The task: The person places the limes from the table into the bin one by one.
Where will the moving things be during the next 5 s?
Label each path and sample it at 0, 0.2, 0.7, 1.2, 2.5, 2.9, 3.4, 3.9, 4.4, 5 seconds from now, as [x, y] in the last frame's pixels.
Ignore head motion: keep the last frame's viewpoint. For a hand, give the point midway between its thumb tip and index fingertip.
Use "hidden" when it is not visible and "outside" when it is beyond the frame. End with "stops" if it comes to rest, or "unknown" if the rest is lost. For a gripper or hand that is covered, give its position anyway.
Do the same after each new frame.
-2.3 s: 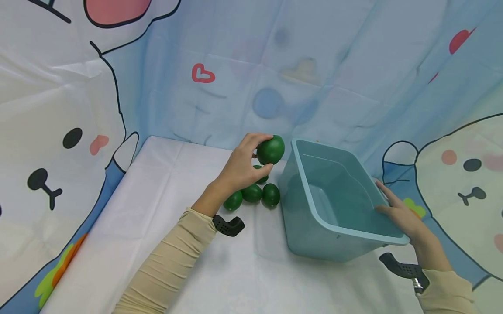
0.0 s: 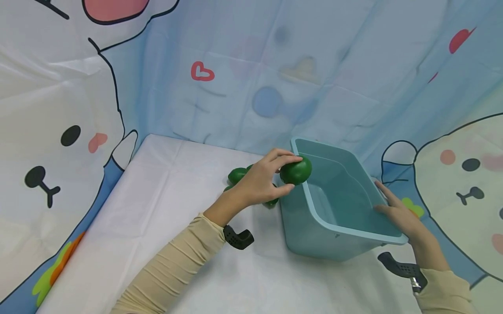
green lime: [296, 170] [297, 173] [299, 176] [301, 179] [305, 180] [306, 179] [309, 179] [319, 212] hidden hidden
left hand: [309, 172] [311, 175] [309, 179] [311, 182] [313, 182] [311, 183] [314, 182] [312, 184] [306, 179] [297, 175]

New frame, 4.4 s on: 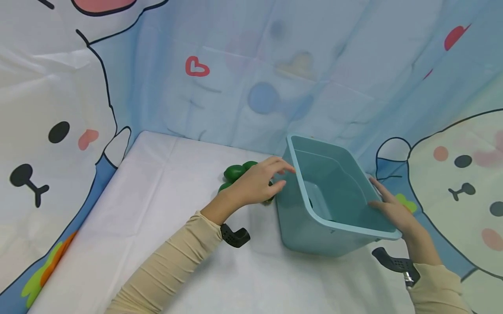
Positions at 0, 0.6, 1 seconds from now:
left hand: [302, 177] [293, 172] [286, 172]

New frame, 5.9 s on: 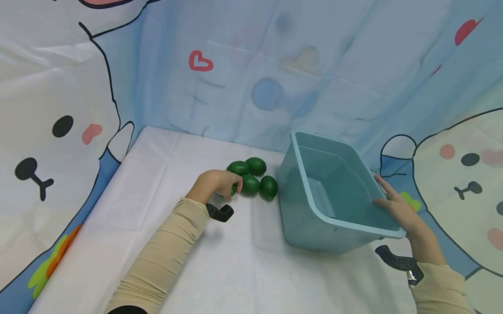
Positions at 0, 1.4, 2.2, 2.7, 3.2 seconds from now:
green lime: [230, 189] [235, 181] [241, 177] [244, 176] [247, 171]
left hand: [249, 197] [249, 188] [257, 178] [260, 179] [264, 172]

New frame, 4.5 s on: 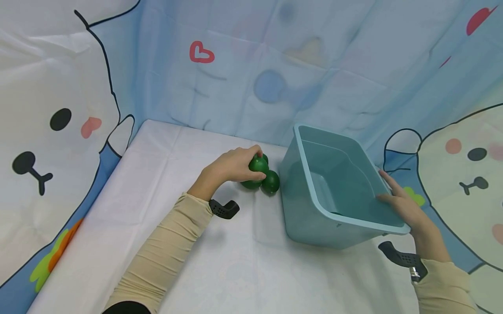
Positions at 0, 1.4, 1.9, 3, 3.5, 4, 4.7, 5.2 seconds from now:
green lime: [258, 166] [269, 163] [277, 163] [294, 167] [300, 168] [300, 168] stops
left hand: [277, 167] [289, 162] [296, 162] [304, 168] [306, 171] [307, 171] [310, 169] [312, 169]

